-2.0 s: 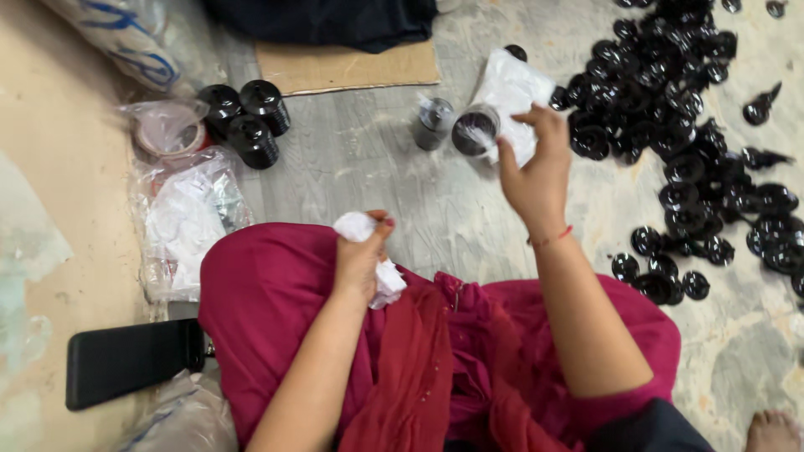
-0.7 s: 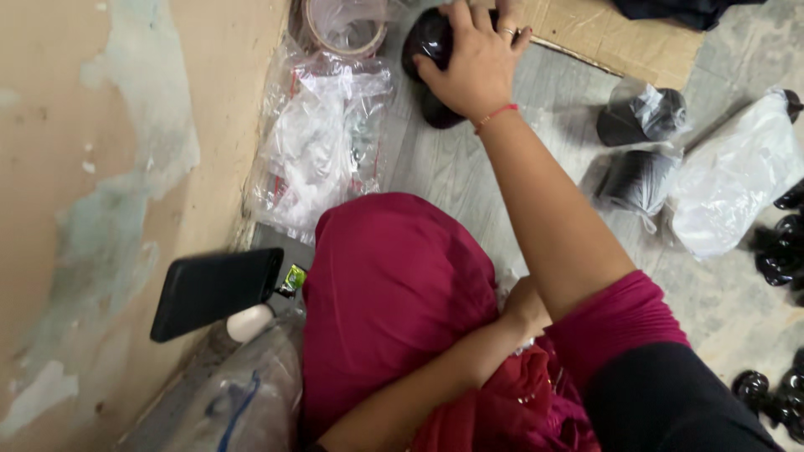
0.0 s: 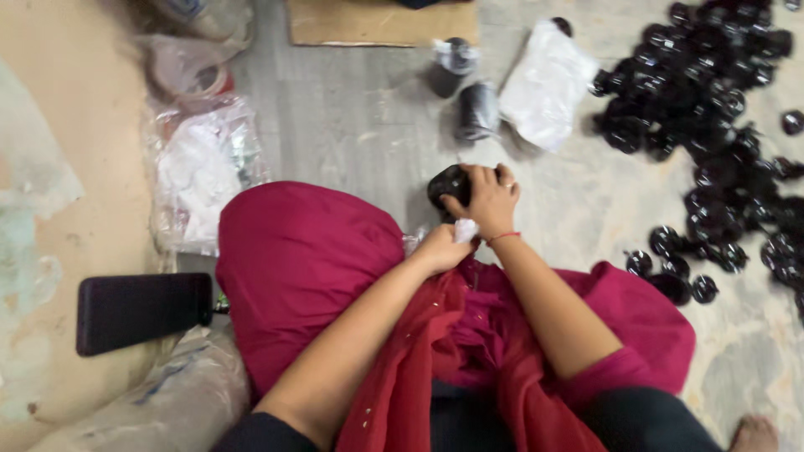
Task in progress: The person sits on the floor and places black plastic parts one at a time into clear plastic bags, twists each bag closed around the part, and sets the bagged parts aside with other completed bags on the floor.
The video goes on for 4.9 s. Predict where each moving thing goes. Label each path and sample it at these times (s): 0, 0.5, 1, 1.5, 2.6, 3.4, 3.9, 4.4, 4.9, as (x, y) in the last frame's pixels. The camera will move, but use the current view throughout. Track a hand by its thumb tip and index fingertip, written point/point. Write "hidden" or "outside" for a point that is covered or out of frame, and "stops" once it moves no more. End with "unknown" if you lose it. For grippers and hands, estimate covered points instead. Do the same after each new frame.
stack of black plastic discs: (487, 186) (514, 209) (526, 225) (579, 243) (579, 243) (579, 243) (579, 243) (557, 250) outside
stack of black plastic discs: (450, 186) (481, 180) stops
bunch of clear plastic bags: (440, 236) (417, 227) (406, 211) (438, 252) (472, 287) (441, 304) (465, 263) (452, 276) (500, 342)
clear plastic bag: hidden hidden hidden hidden (504, 268) (511, 343) (486, 245) (468, 259) (535, 415)
left hand: (480, 243)/(475, 245) (452, 247)/(468, 200) (436, 171)/(438, 164) (459, 204)/(463, 171) (493, 234)/(486, 198) (457, 258)/(460, 248) (471, 214)/(457, 214) (450, 242)/(452, 225) (528, 342)/(522, 339)
right hand: (440, 199)/(459, 161) (487, 209)/(490, 168) (466, 209)/(490, 176) (446, 275)/(433, 267) (550, 245)/(548, 241) (576, 274)/(568, 272) (519, 216)/(526, 223) (496, 231)/(490, 232) (578, 395)/(559, 393)

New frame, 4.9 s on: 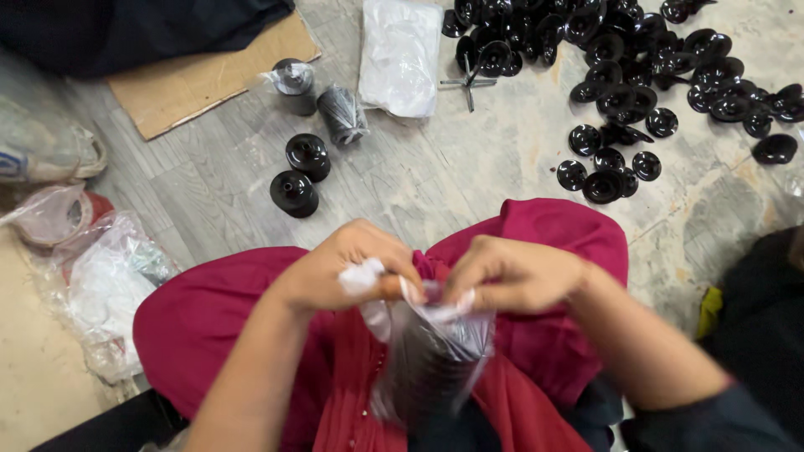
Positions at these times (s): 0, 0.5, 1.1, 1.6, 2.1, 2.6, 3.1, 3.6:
stack of black plastic discs: (433, 362) hidden hidden hidden (366, 321) (357, 442) (410, 373) (468, 401)
bunch of clear plastic bags: (371, 299) (346, 247) (366, 287) (304, 246) (389, 269) (385, 293) (396, 303) (395, 311)
clear plastic bag: (432, 352) (449, 234) (443, 267) (422, 213) (404, 178) (422, 261) (434, 265) (442, 289)
left hand: (395, 286)/(397, 286) (408, 238)/(419, 210) (418, 258)/(412, 244) (366, 221)/(376, 208) (386, 222)/(387, 226) (406, 236)/(418, 237) (433, 274)/(438, 266) (442, 268)/(450, 261)
right hand: (470, 313)/(459, 318) (486, 233)/(492, 232) (472, 270)/(468, 263) (473, 206)/(467, 203) (461, 197)/(457, 194) (446, 241)/(440, 237) (435, 271)/(430, 267) (461, 257)/(452, 249)

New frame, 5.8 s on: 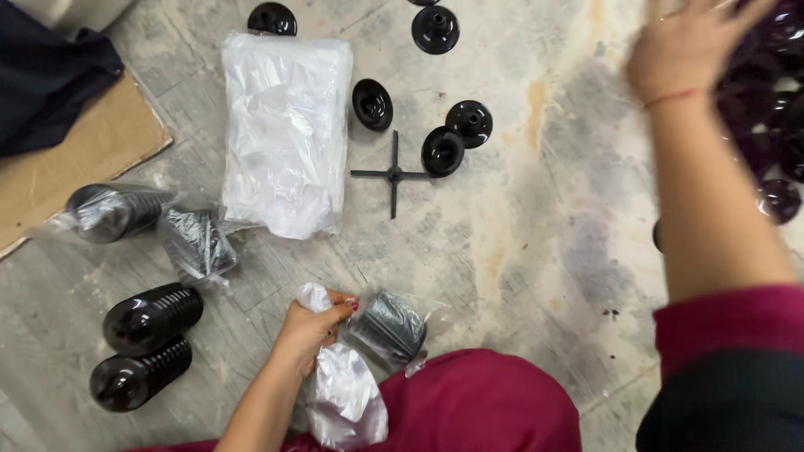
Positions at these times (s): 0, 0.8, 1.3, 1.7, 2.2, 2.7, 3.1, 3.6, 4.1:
stack of black plastic discs: (389, 328) (360, 427) outside outside outside outside outside outside outside
bunch of clear plastic bags: (339, 383) (317, 448) outside outside outside outside outside outside outside
clear plastic bag: (389, 328) (358, 424) outside outside outside outside outside outside outside
left hand: (351, 308)/(351, 304) (335, 396)/(339, 378) (319, 440)/(325, 415) outside/(328, 444) outside/(335, 443) outside outside outside outside/(331, 447)

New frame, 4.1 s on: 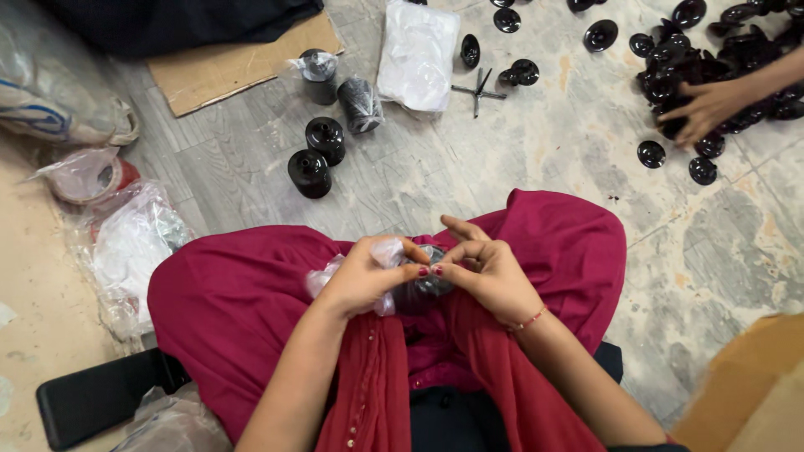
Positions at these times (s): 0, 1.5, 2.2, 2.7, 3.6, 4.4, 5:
stack of black plastic discs: (427, 272) (429, 275) (432, 281) (414, 250) (408, 240) (365, 6) outside
stack of black plastic discs: (325, 139) (325, 139) (325, 139) (325, 139) (325, 139) (325, 139) (322, 165)
bunch of clear plastic bags: (358, 276) (338, 272) (348, 259) (344, 257) (333, 252) (348, 257) (365, 266)
clear plastic bag: (427, 272) (429, 275) (432, 278) (414, 250) (408, 238) (365, 6) outside
left hand: (417, 266)/(423, 260) (408, 270)/(410, 253) (410, 260)/(409, 250) (409, 260)/(406, 253) (400, 257)/(404, 245) (337, 218)/(334, 211) (345, 223)/(322, 224)
right hand: (442, 270)/(441, 267) (420, 280)/(411, 251) (433, 261)/(422, 250) (443, 246)/(440, 231) (430, 232)/(425, 225) (387, 172)/(386, 146) (340, 174)/(309, 148)

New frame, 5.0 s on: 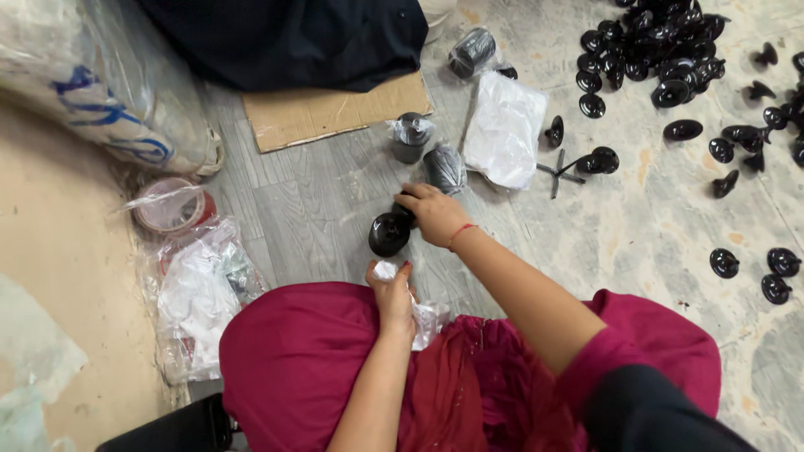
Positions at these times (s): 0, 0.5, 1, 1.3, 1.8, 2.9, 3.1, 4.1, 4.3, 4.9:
stack of black plastic discs: (406, 211) (449, 264) (482, 278) (482, 278) (482, 278) (482, 278) (482, 278) (482, 278) (482, 278) (478, 273)
bunch of clear plastic bags: (417, 311) (407, 292) (441, 348) (470, 368) (468, 363) (474, 372) (480, 377) (442, 372) (439, 353) (446, 298)
clear plastic bag: hidden hidden hidden hidden hidden (483, 349) (492, 362) (478, 370) (473, 338) (453, 275)
left hand: (406, 266)/(378, 260) (402, 251)/(394, 240) (427, 265)/(438, 236) (467, 283)/(487, 263) (472, 283)/(469, 286) (468, 290)/(460, 284) (471, 294)/(454, 284) (444, 320)/(440, 319) (441, 297)/(427, 301) (449, 254)/(437, 255)
right hand: (415, 219)/(391, 190) (447, 283)/(438, 245) (452, 330)/(438, 345) (494, 296)/(491, 287) (497, 291)/(487, 283) (500, 289)/(498, 283) (508, 283)/(502, 271) (522, 308)/(522, 305) (499, 287)/(511, 287) (472, 241)/(466, 242)

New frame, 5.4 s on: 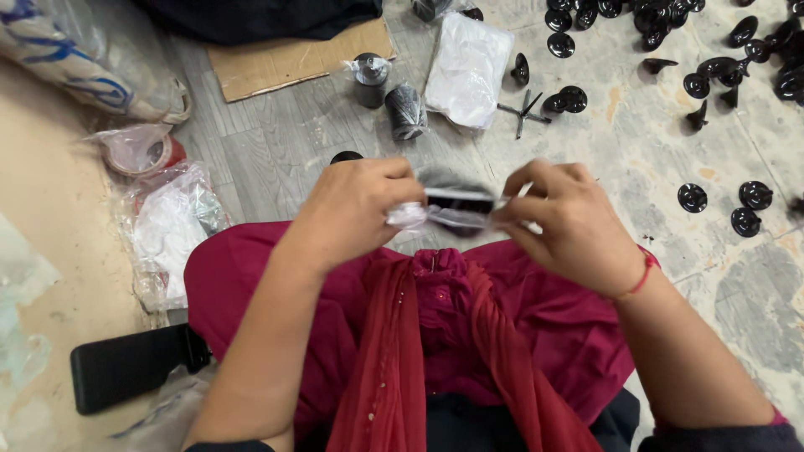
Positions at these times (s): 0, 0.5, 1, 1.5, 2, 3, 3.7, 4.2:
stack of black plastic discs: (455, 203) (480, 234) (464, 255) (461, 215) (457, 253) (465, 273) (474, 256) (477, 277)
bunch of clear plastic bags: (404, 216) (381, 275) (382, 202) (407, 276) (421, 291) (421, 301) (423, 305) (425, 310)
clear plastic bag: (455, 208) (466, 216) (455, 231) (449, 205) (451, 235) (454, 256) (464, 241) (460, 259)
left hand: (418, 218)/(421, 203) (445, 222)/(431, 203) (433, 201)/(441, 192) (423, 191)/(423, 189) (442, 218)/(453, 217) (452, 237)/(459, 236) stops
right hand: (503, 233)/(494, 226) (498, 204)/(498, 197) (504, 212)/(499, 210) (485, 189)/(481, 191) (480, 228)/(469, 221) (475, 233)/(471, 213) (486, 250)/(478, 237) (480, 236)/(475, 229)

